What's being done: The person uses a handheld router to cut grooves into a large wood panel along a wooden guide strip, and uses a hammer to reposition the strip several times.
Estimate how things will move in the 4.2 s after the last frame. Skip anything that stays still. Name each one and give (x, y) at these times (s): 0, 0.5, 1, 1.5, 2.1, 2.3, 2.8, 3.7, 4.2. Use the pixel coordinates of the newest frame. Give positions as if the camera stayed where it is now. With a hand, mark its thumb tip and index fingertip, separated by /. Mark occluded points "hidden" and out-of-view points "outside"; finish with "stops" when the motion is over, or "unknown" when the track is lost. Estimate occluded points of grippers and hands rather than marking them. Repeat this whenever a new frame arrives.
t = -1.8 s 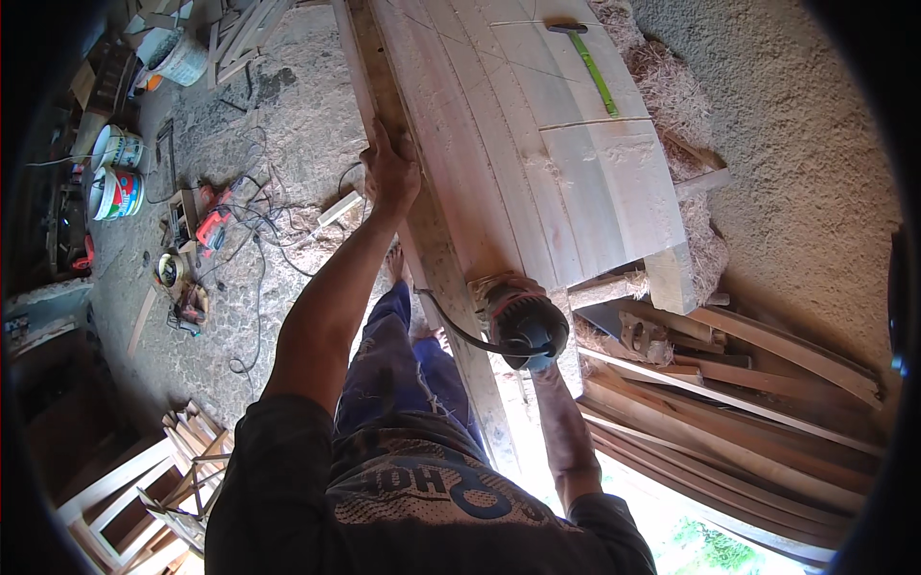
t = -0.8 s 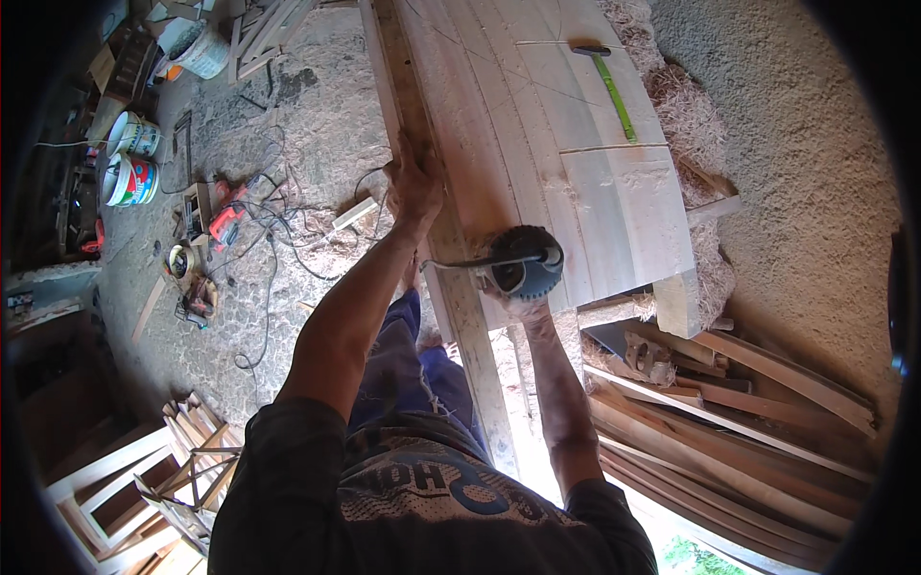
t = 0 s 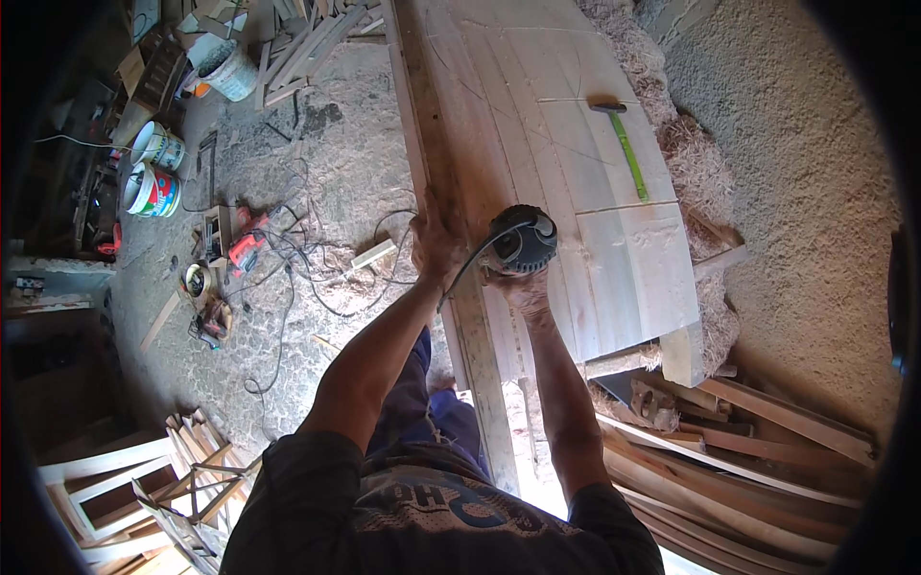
handheld router with black and red top: (520, 243) (507, 204) (498, 170) (490, 142) (479, 106) (478, 96) (471, 71) (463, 36) (459, 26)
long wooden guide strip: (440, 175) (436, 154) (433, 143) (429, 129) (424, 127) (424, 128) (423, 122) (425, 111) (421, 101)
left hand: (458, 212)/(425, 191) (451, 186)/(420, 164) (441, 140)/(416, 124) (437, 117)/(414, 101) (437, 122)/(421, 108) (439, 120)/(422, 109) (430, 95)/(418, 85) (433, 107)/(423, 84) (434, 103)/(420, 80)
right hand: (483, 271)/(498, 235) (473, 235)/(489, 196) (466, 201)/(482, 164) (460, 172)/(474, 140) (448, 135)/(470, 100) (447, 128)/(469, 95) (442, 100)/(462, 71) (436, 66)/(453, 39) (431, 52)/(450, 31)

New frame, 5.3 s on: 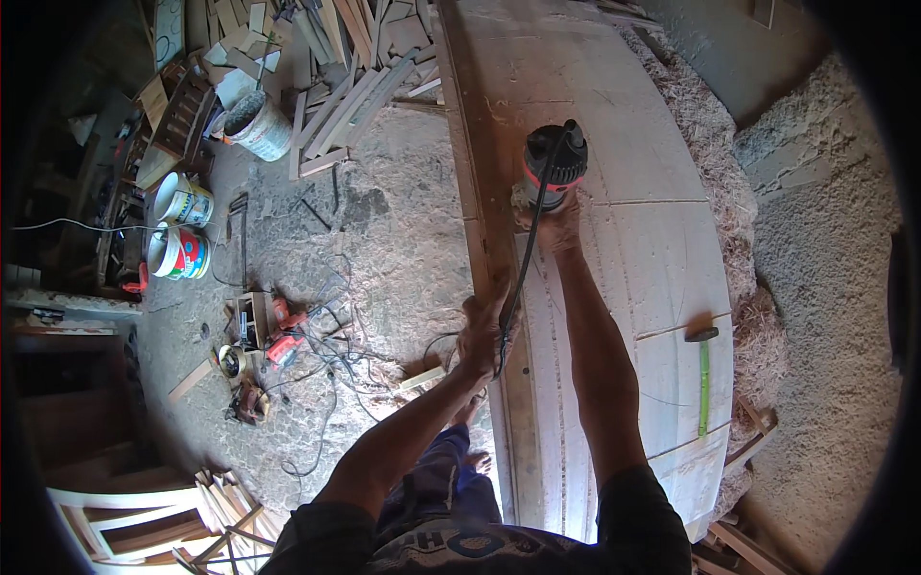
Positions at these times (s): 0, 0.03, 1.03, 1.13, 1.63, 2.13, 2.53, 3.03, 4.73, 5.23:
handheld router with black and red top: (551, 168) (552, 169) (584, 326) (585, 347) (586, 463) (583, 522) (576, 547) (576, 574) (664, 417) (677, 435)
long wooden guide strip: (504, 309) (505, 310) (510, 319) (509, 320) (506, 322) (514, 392) (511, 389) (516, 419) (486, 358) (482, 352)
left hand: (519, 318)/(506, 278) (519, 319)/(506, 278) (520, 303)/(502, 270) (520, 301)/(502, 268) (518, 299)/(477, 264) (529, 417)/(492, 380) (526, 410)/(493, 373) (538, 429)/(523, 402) (512, 314)/(483, 274) (509, 302)/(484, 267)
right hand: (515, 214)/(540, 170) (516, 214)/(541, 170) (537, 361)/(557, 324) (543, 380)/(560, 339) (581, 478)/(576, 448) (578, 541)/(578, 514) (560, 565)/(577, 526) outside/(583, 562) (665, 470)/(668, 450) (667, 481)/(700, 457)

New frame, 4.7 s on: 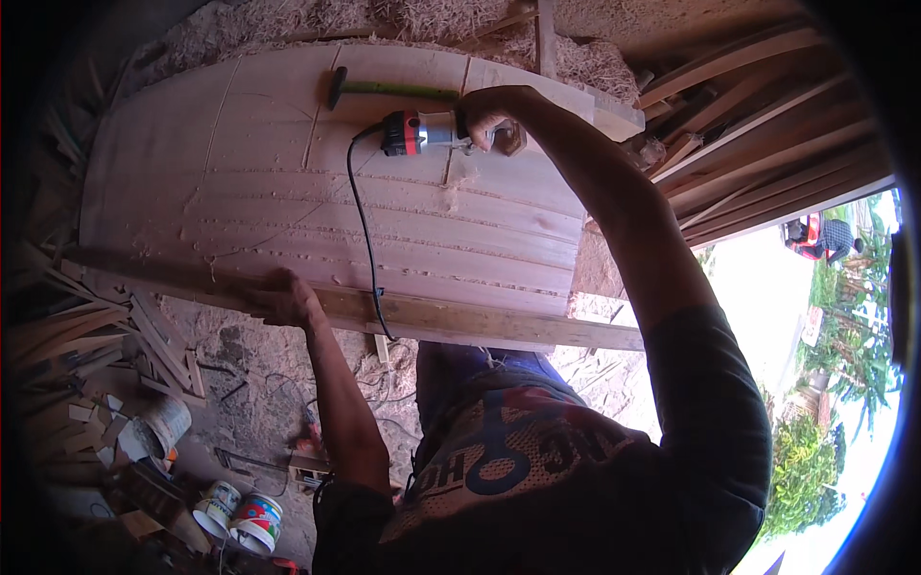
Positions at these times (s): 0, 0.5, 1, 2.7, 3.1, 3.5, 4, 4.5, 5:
hammer with green handle: (383, 89) (383, 89) (383, 89) (383, 89) (383, 89) (383, 89) (385, 79) (256, 168) (277, 252)
long wooden guide strip: (317, 302) (318, 301) (321, 303) (312, 287) (317, 297) (294, 296) (281, 291) (273, 295) (288, 282)
left hand: (281, 271)/(242, 291) (276, 269)/(243, 285) (273, 257)/(232, 283) (267, 239)/(237, 253) (315, 259)/(297, 267) (295, 278)/(306, 272) (298, 278)/(307, 274) (296, 282)/(304, 279) (311, 274)/(322, 270)
right hand: (489, 146)/(473, 136) (489, 151)/(470, 106) (548, 338)/(556, 315) (571, 339)/(584, 321) (559, 331)/(572, 323) (510, 223)/(513, 206) (414, 87)/(410, 74) (277, 181)/(267, 177) (282, 272)/(285, 264)

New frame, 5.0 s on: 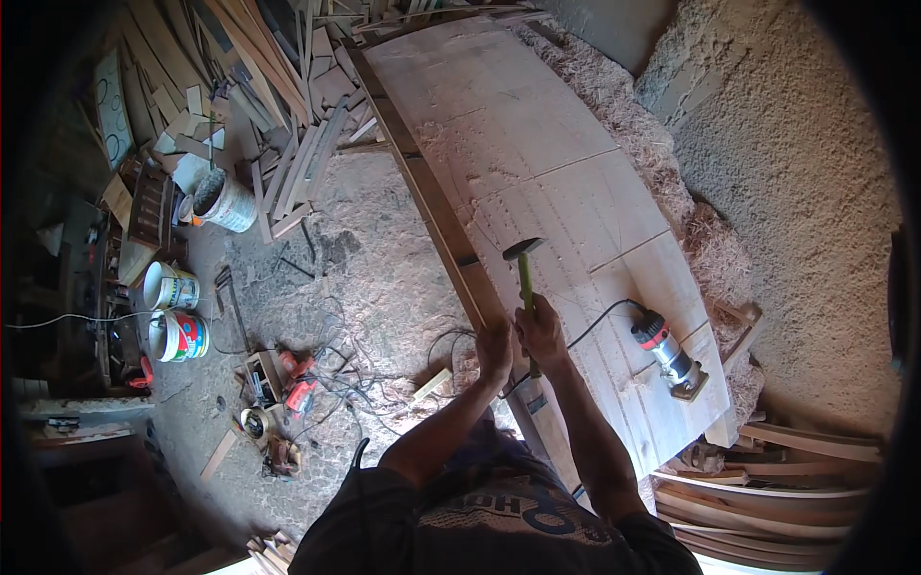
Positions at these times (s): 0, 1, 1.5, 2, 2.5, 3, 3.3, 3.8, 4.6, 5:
hammer with green handle: (527, 292) (474, 247) (513, 246) (602, 415) (613, 511) (605, 519) (607, 520) (622, 470) stops
long wooden guide strip: (484, 302) (462, 281) (490, 309) (490, 331) (496, 338) (480, 326) (484, 328) (481, 332) (496, 357) (496, 359)
left hand: (506, 320)/(508, 325) (510, 351)/(521, 334) (519, 336)/(510, 322) (504, 322)/(490, 314) (510, 299)/(509, 296) (495, 287)/(493, 282) (498, 287)/(498, 285) (495, 294)/(491, 289) (499, 304)/(445, 287) (498, 311)/(462, 297)
right hand: (521, 308)/(519, 302) (477, 259)/(486, 233) (505, 256)/(512, 233) (591, 437)/(601, 431) (601, 524)/(620, 506) (598, 537)/(613, 510) (600, 535)/(616, 510) (616, 487)/(621, 468) (538, 530)/(554, 518) (545, 527)/(552, 516)

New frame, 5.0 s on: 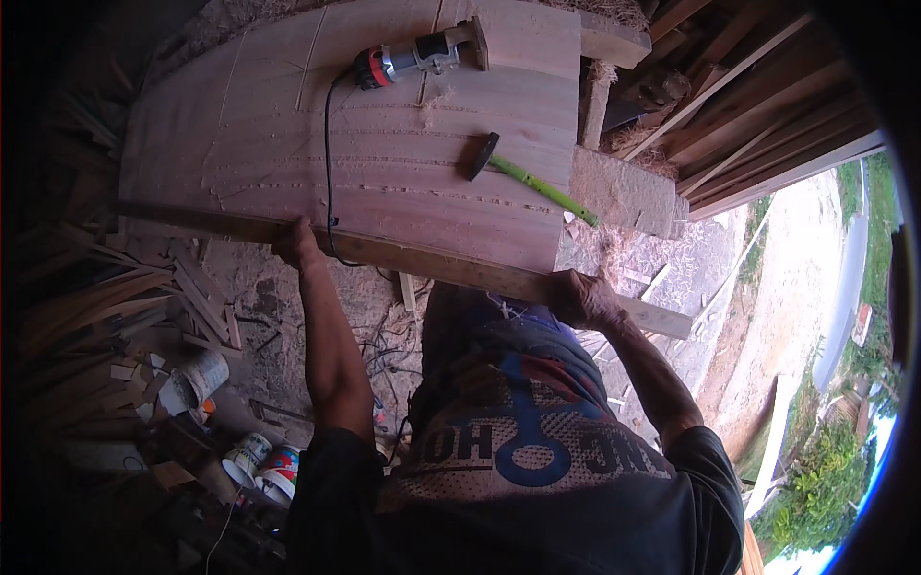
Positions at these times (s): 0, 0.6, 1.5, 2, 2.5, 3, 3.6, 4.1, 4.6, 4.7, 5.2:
long wooden guide strip: (324, 241) (320, 240) (308, 245) (382, 259) (414, 239) (414, 242) (627, 307) (763, 355) hidden hidden hidden
left hand: (306, 212)/(288, 235) (313, 209)/(292, 236) (305, 233)/(309, 227) (345, 243)/(353, 242) (339, 244)/(351, 240) (358, 272)/(361, 265) (351, 255)/(354, 262) (350, 246)/(351, 248) (628, 333)/(629, 267) (658, 339)/(661, 271) (698, 252)/(696, 230)
right hand: (557, 300)/(553, 283) (557, 301)/(558, 272) (599, 278)/(604, 269) (655, 265)/(704, 254) (489, 298)/(511, 255) (540, 248)/(538, 215) (822, 412)/(823, 390) unknown

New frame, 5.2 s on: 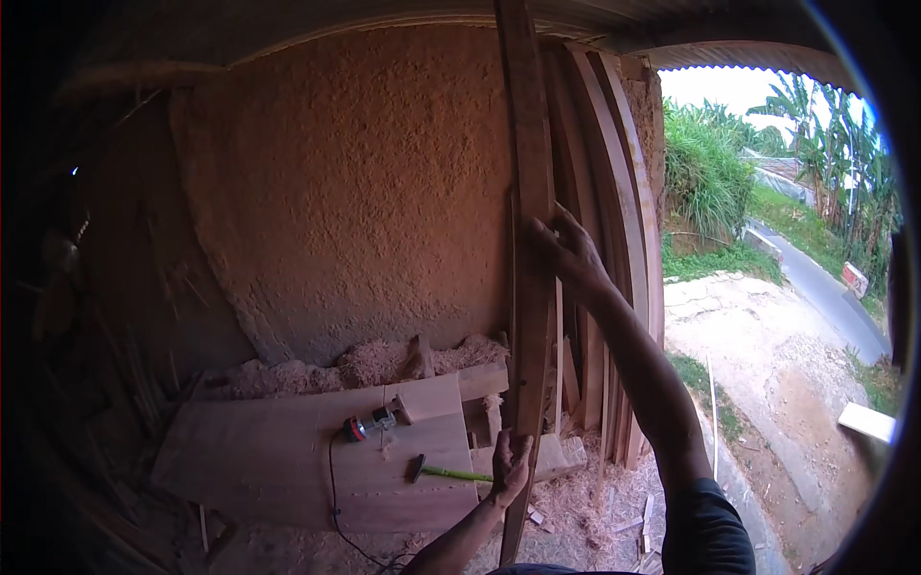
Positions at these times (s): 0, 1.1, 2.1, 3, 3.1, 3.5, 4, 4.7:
long wooden guide strip: (535, 237) (504, 437) (623, 523) (440, 530) (431, 531) (393, 530) (396, 534) (411, 545)
left hand: (529, 439)/(523, 431) (520, 548)/(520, 539) (329, 530)/(329, 530) (330, 535)/(337, 539) (321, 537)/(328, 541) (317, 526)/(331, 535) (323, 527)/(324, 533) (307, 524)/(302, 535)
right hand: (535, 227)/(542, 214) (614, 532)/(611, 500) (753, 511)/(749, 508) (529, 517)/(509, 504) (512, 518)/(490, 506) (451, 526)/(428, 508) (483, 524)/(486, 501) (493, 530)/(492, 528)

